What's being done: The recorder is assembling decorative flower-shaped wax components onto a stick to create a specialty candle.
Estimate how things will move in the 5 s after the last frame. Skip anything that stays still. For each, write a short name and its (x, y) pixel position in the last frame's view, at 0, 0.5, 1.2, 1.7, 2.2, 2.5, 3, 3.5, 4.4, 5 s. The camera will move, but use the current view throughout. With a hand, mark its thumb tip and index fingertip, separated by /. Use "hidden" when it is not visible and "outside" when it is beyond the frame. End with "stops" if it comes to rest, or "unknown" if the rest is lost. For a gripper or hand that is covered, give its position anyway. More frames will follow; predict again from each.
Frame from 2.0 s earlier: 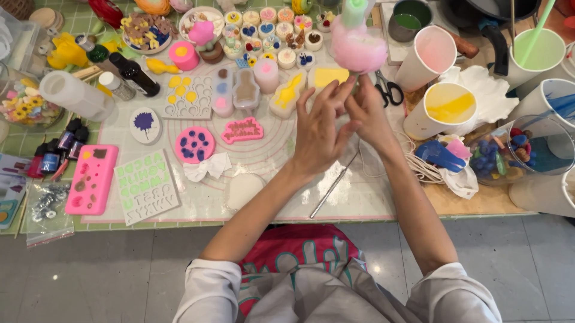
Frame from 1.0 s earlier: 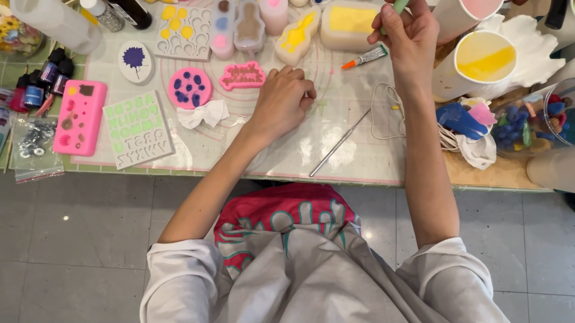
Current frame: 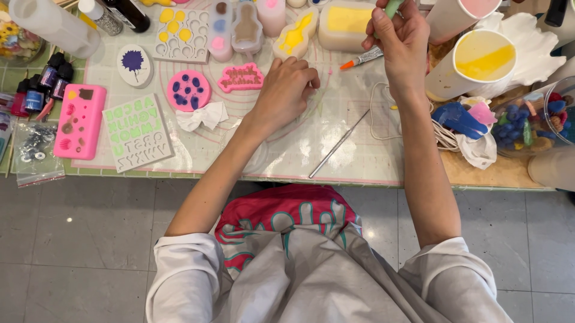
pink wax flower on a green stem: (393, 7) outside outside outside outside outside outside outside outside outside
left hand: (308, 92)/(313, 90) (316, 93)/(318, 89) outside outside outside outside outside outside outside outside
right hand: (376, 11)/(377, 7) (380, 8)/(380, 2) outside outside outside outside (371, 12)/(364, 15) (374, 12)/(371, 13) (395, 1)/(380, 12) outside/(394, 8)

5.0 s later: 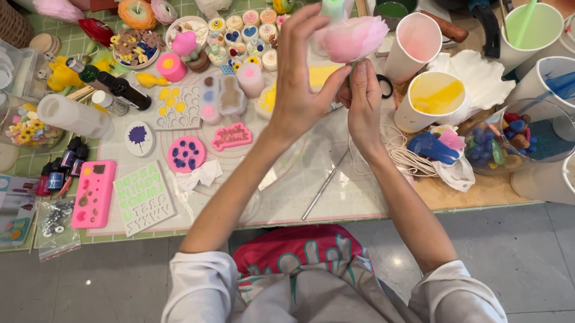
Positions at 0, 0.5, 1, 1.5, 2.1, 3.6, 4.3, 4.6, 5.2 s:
pink wax flower on a green stem: (355, 40) (349, 47) (339, 50) (341, 34) (355, 32) (358, 34) (356, 32) (352, 32) (356, 28)
left hand: (348, 67)/(324, 20) (341, 82)/(318, 31) (328, 78)/(311, 35) (328, 82)/(327, 58) (342, 87)/(338, 55) (346, 87)/(337, 53) (356, 93)/(338, 53) (333, 85)/(332, 54) (345, 90)/(338, 53)
right hand: (361, 65)/(346, 75) (354, 73)/(334, 75) (345, 78)/(326, 85) (339, 73)/(334, 54) (345, 73)/(346, 58) (342, 78)/(350, 55) (344, 74)/(348, 53) (342, 70)/(339, 58) (343, 70)/(337, 49)

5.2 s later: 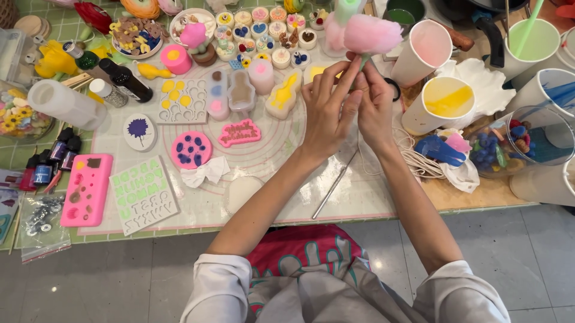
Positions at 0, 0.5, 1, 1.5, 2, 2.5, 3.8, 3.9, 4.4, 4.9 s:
pink wax flower on a green stem: (372, 37) (371, 37) (370, 40) (370, 39) (370, 38) (366, 38) (356, 43) (352, 43) (343, 49) (346, 45)
left hand: (361, 95)/(356, 60) (371, 98)/(355, 57) (356, 87)/(355, 62) (355, 89)/(352, 61) (363, 91)/(354, 56) (371, 96)/(357, 59) (335, 70)/(338, 67) (343, 72)/(340, 61) (342, 83)/(344, 72) (337, 75)/(338, 67)
right hand: (357, 76)/(350, 56) (353, 77)/(354, 56) (352, 82)/(361, 60) (352, 81)/(363, 57) (351, 80)/(361, 58) (348, 81)/(353, 61) (341, 83)/(345, 61) (340, 85)/(343, 64) stops

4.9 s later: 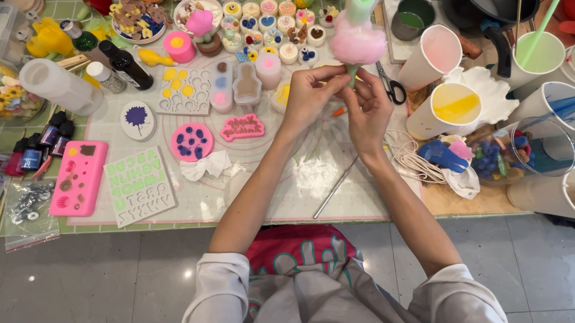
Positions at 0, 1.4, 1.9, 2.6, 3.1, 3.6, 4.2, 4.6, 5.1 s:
pink wax flower on a green stem: (358, 48) (381, 69) (374, 72) (366, 76) (369, 74) (370, 72) (380, 40) (414, 55) (400, 59)
left hand: (346, 77)/(348, 69) (323, 91)/(312, 102) (316, 100)/(322, 89) (324, 77)/(326, 97) (342, 116)/(339, 111) (294, 156)/(298, 145) (326, 30)/(328, 21) outside outside
right hand: (345, 88)/(356, 69) (390, 64)/(368, 63) (383, 61)/(368, 69) (373, 62)/(364, 74) (377, 60)/(369, 69) (378, 59)/(368, 68) (370, 66)/(355, 59) (392, 73)/(382, 61) (383, 74)/(362, 85)

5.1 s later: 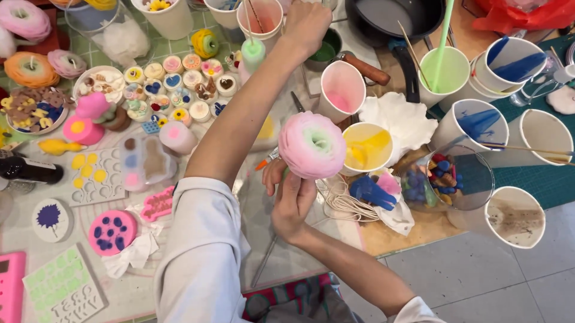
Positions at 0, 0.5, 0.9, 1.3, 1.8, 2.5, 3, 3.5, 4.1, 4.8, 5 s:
pink wax flower on a green stem: (312, 145) (314, 132) (302, 117) (265, 135) (263, 130) (261, 130) (262, 131) (267, 136) (262, 139) (281, 127) (286, 119)
left hand: (309, 30)/(315, 27) (308, 29)/(314, 29) (261, 36)/(246, 44) (242, 156)/(236, 152) (255, 171)/(241, 165) (256, 164)/(242, 165) (257, 169)/(243, 170) (262, 178)/(244, 183) (249, 211)/(253, 207) (272, 202)/(270, 191) (273, 206)/(265, 189)
right hand: (294, 171)/(277, 180) (301, 159)/(284, 144) (306, 146)/(279, 136) (275, 164)/(242, 163) (261, 163)/(258, 160) (257, 163)/(260, 166) (273, 160)/(266, 175) (271, 165)/(264, 178) (276, 167)/(264, 177) (292, 151)/(278, 161) (301, 147)/(279, 149)

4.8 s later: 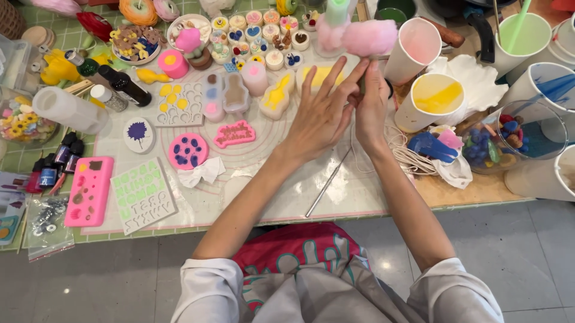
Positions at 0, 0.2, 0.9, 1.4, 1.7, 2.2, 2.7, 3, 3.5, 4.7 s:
pink wax flower on a green stem: (370, 39) (374, 35) (370, 34) (366, 36) (364, 38) (371, 36) (358, 29) (365, 28) (362, 35) (361, 33)
left hand: (349, 107)/(354, 90) (353, 104)/(352, 84) (309, 84)/(310, 75) (347, 68)/(329, 63) (352, 66)/(336, 60) (324, 50)/(327, 44) (348, 76)/(344, 73) (353, 81)/(351, 75) (346, 84)/(342, 83) (349, 85)/(345, 87)
right hand: (375, 63)/(358, 75) (382, 63)/(359, 68) (366, 59)/(352, 58) (367, 64)/(352, 56) (363, 66)/(350, 55) (369, 61)/(352, 59) (360, 61)/(339, 49) (362, 62)/(343, 51) (356, 63)/(342, 54) (355, 66)/(342, 54)

